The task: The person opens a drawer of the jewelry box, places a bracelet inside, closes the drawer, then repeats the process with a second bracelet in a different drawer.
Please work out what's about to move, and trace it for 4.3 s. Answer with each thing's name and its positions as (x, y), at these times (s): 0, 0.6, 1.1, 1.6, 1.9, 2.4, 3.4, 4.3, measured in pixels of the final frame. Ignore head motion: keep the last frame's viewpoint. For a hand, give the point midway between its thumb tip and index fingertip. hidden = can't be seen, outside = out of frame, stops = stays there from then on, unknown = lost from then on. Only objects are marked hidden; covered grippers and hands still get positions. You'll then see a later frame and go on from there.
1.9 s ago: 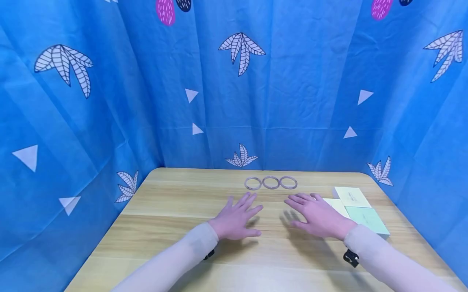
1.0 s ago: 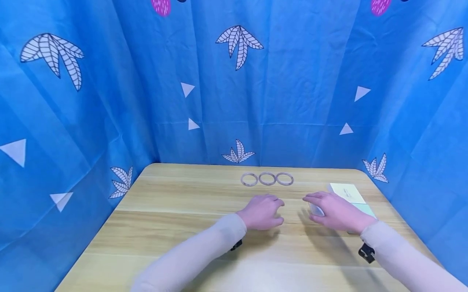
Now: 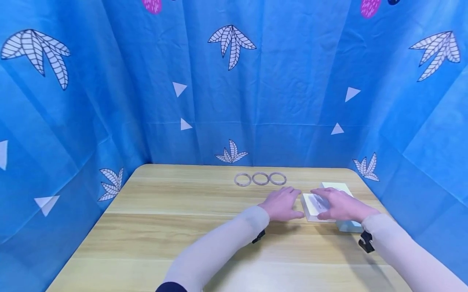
pale yellow jewelry box: (316, 207) (317, 203) (323, 205) (324, 207) (324, 207) (324, 205) (315, 204) (284, 203)
left hand: (302, 204) (312, 207) (310, 206) (310, 206) (310, 208) (310, 207) (304, 203) (280, 199)
right hand: (312, 205) (316, 205) (315, 206) (316, 205) (318, 207) (318, 206) (312, 201) (288, 199)

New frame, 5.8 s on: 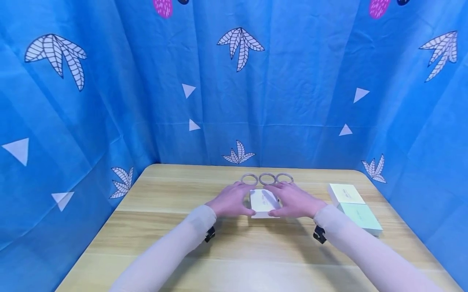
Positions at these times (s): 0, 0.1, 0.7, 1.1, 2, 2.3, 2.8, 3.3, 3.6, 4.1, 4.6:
pale yellow jewelry box: (263, 202) (261, 202) (251, 202) (245, 200) (237, 203) stops
left hand: (254, 201) (252, 201) (242, 201) (235, 200) (227, 202) (226, 202) (225, 201) (228, 197) (231, 192) stops
right hand: (263, 201) (261, 201) (250, 202) (243, 200) (236, 202) stops

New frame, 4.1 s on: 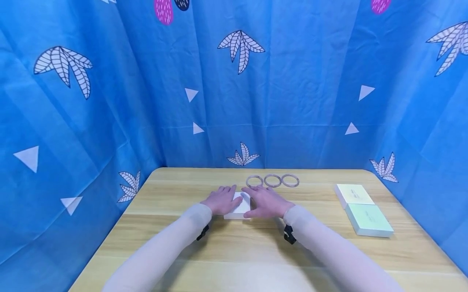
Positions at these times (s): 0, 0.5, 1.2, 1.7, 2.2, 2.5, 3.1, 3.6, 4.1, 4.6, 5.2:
right hand: (240, 203) (240, 203) (240, 203) (243, 201) (249, 200) (250, 205) (249, 209) (250, 208) (252, 209) stops

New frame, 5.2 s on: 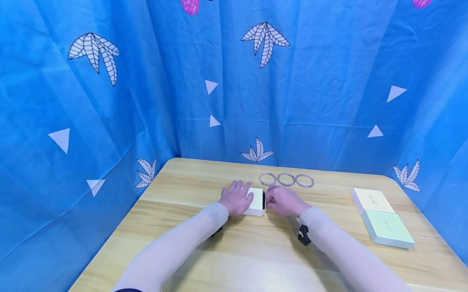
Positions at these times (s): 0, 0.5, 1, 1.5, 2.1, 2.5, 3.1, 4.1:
black-lined jewelry box drawer: (264, 201) (265, 202) (267, 202) (268, 202) (270, 202) stops
right hand: (266, 206) (268, 206) (273, 207) (277, 207) (281, 208) (284, 207) stops

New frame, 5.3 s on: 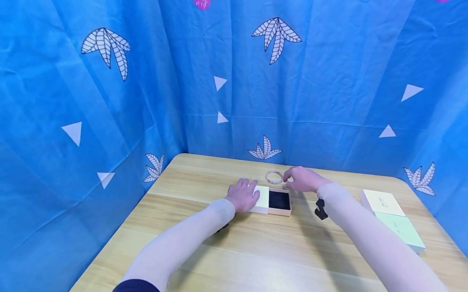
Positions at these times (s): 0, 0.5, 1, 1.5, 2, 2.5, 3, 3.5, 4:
right hand: (281, 184) (272, 179) (266, 178) (264, 177) (265, 178) (265, 178) (266, 176) (266, 178) (270, 178)

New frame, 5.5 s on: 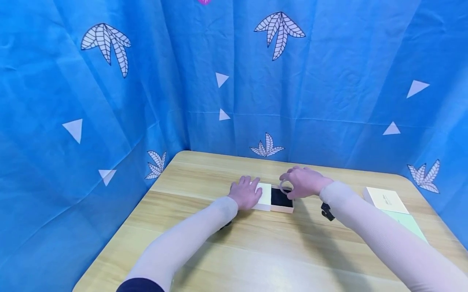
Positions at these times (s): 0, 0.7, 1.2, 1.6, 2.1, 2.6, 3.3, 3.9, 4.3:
pale lilac bangle bracelet: (287, 187) (286, 192) (281, 195) (278, 196) (277, 195) (278, 196) stops
right hand: (282, 189) (282, 195) (277, 198) (276, 200) (269, 198) (269, 199) (275, 196) (283, 195) (285, 195)

